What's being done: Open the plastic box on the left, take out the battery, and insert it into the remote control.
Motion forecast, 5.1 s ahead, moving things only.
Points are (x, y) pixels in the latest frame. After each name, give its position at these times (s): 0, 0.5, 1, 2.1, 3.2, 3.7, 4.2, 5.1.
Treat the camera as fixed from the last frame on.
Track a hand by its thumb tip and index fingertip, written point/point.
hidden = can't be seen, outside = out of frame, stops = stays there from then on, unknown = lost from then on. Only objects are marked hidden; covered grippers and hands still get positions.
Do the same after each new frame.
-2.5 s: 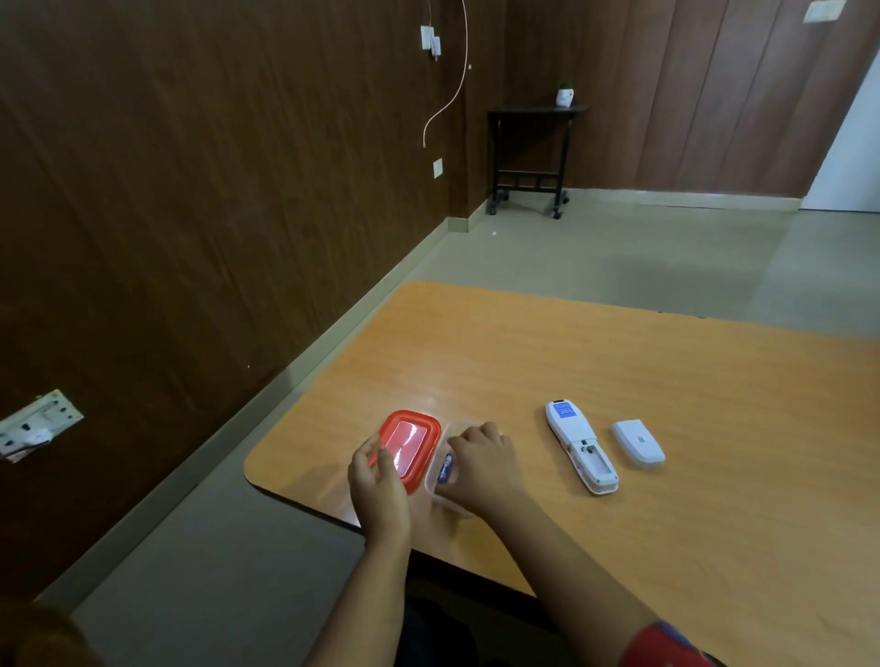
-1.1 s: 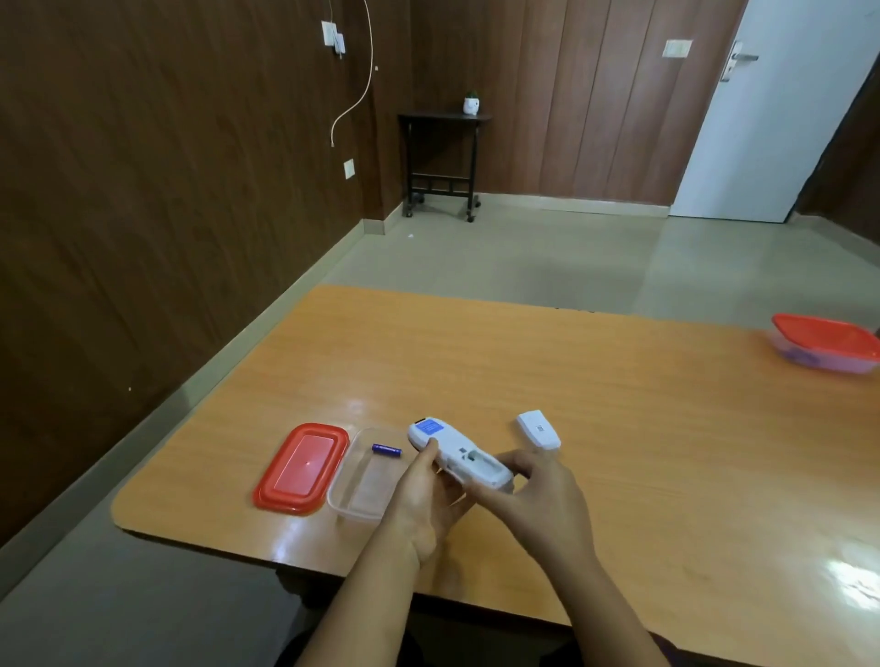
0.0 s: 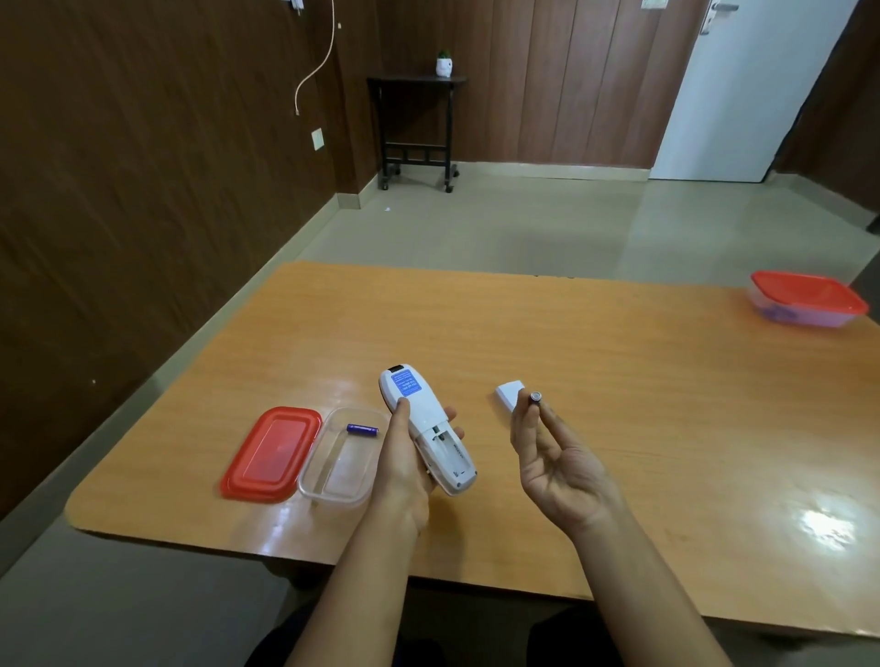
white remote control: (426, 428) (430, 423) (420, 428) (280, 441) (382, 410) (404, 414) (404, 421) (418, 434)
blue battery: (535, 399) (453, 452) (434, 464) (311, 455) (404, 445) (425, 450) (419, 449) (434, 453)
blue battery: (362, 430) (362, 430) (362, 430) (355, 430) (471, 418) (441, 446) (427, 442) (443, 448)
left hand: (406, 397)/(433, 393) (397, 388)/(445, 398) (392, 399)/(431, 398) (238, 434)/(264, 425) (335, 382)/(379, 365) (364, 384)/(409, 373) (372, 400)/(403, 389) (422, 407)/(427, 397)
right hand: (544, 408)/(516, 390) (457, 453)/(461, 438) (465, 455)/(428, 430) (361, 431)/(362, 418) (468, 430)/(465, 424) (443, 454)/(438, 439) (430, 458)/(430, 431) (519, 399)/(523, 394)

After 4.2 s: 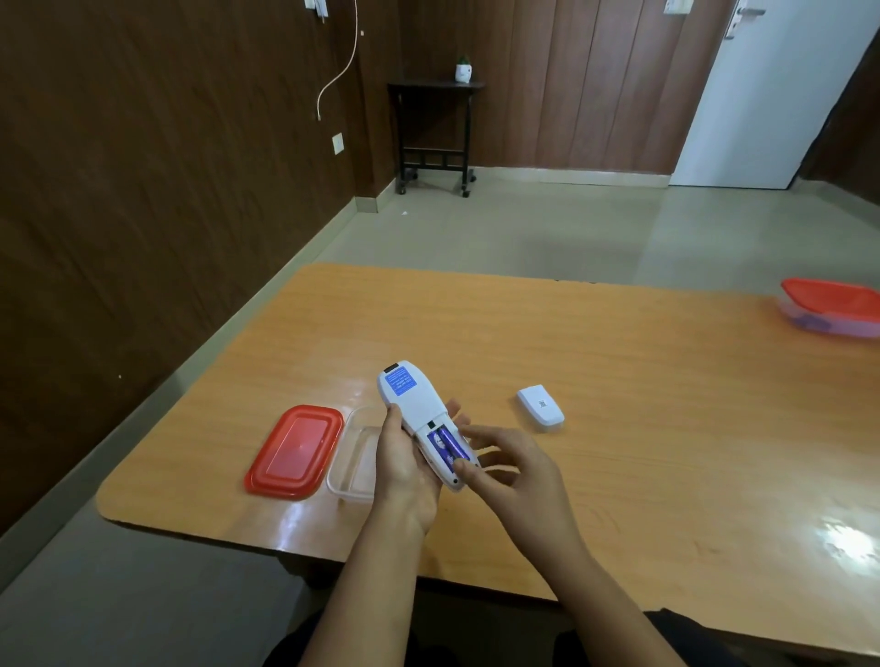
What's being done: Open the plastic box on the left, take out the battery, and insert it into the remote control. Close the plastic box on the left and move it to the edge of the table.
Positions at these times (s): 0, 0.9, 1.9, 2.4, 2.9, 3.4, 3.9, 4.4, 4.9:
white remote control: (428, 422) (442, 436) (453, 426) (452, 421) (456, 414) (471, 410) (467, 411) (484, 414) (507, 426)
white battery cover: (540, 406) (539, 403) (490, 457) (479, 450) (484, 443) (494, 442) (487, 446) (494, 448) hidden
left hand: (397, 401)/(427, 391) (447, 409)/(451, 399) (405, 388)/(448, 392) (409, 387)/(458, 389) (464, 419)/(466, 396) (478, 415)/(474, 395) (428, 395)/(462, 393) (457, 391)/(469, 383) (478, 408)/(473, 386)
right hand: (456, 460)/(456, 433) (544, 403)/(548, 399) (481, 484)/(479, 438) (469, 478)/(472, 436) (472, 458)/(478, 411) (499, 452)/(498, 449) (491, 446)/(496, 444) (492, 460)/(476, 447) (503, 454)/(495, 442)

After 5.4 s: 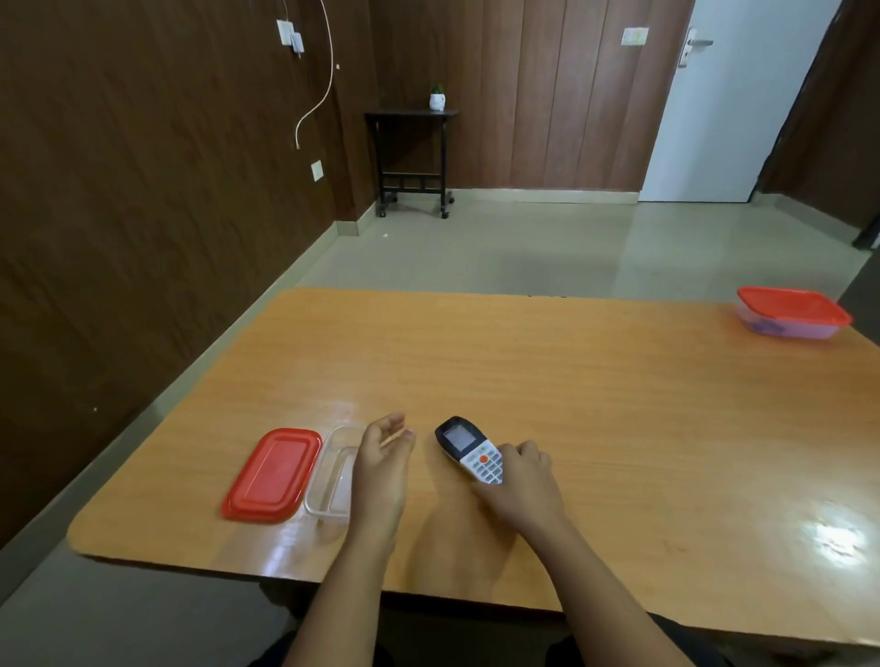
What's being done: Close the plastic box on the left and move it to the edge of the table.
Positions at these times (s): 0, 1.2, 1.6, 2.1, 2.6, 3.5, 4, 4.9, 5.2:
red plastic lid: (272, 474) (370, 445) (393, 448) (389, 479) (384, 481) (386, 483) (387, 484) (220, 443) (158, 464)
clear plastic box: (333, 474) (333, 474) (333, 474) (378, 532) (380, 534) (386, 538) (385, 536) (229, 474) (164, 492)
left hand: (408, 428)/(405, 411) (340, 430)/(382, 437) (318, 440)/(323, 426) (347, 472)/(359, 464) (351, 485)/(359, 467) (360, 463)/(367, 427) (363, 426)/(359, 452) (256, 470)/(210, 423) (188, 485)/(149, 442)
right hand: (475, 480)/(495, 458) (405, 447)/(405, 436) (417, 456)/(418, 443) (416, 473)/(416, 459) (415, 474)/(407, 468) (409, 480)/(412, 420) (406, 476)/(411, 426) (395, 501)/(391, 481) (391, 499)/(386, 475)

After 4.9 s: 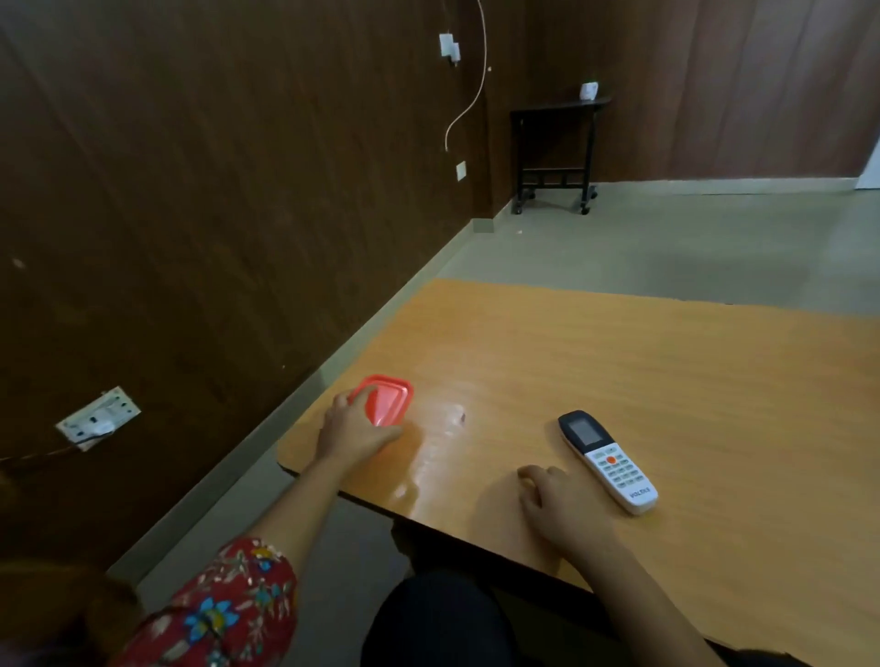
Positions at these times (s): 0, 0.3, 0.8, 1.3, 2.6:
white remote control: (608, 461) (608, 461) (608, 461) (599, 452) (674, 405)
red plastic lid: (381, 402) (335, 410) (342, 405) (331, 413) (331, 413)
clear plastic box: (385, 428) (336, 433) (332, 436) stops
left hand: (404, 429)/(372, 385) (353, 431)/(328, 394) (364, 415)/(340, 376) (540, 443)/(539, 429) (581, 448)/(583, 429)
right hand: (520, 480)/(517, 463) (517, 479)/(512, 456) (515, 490)/(510, 461) (608, 453)/(624, 423) (645, 411)/(695, 411)

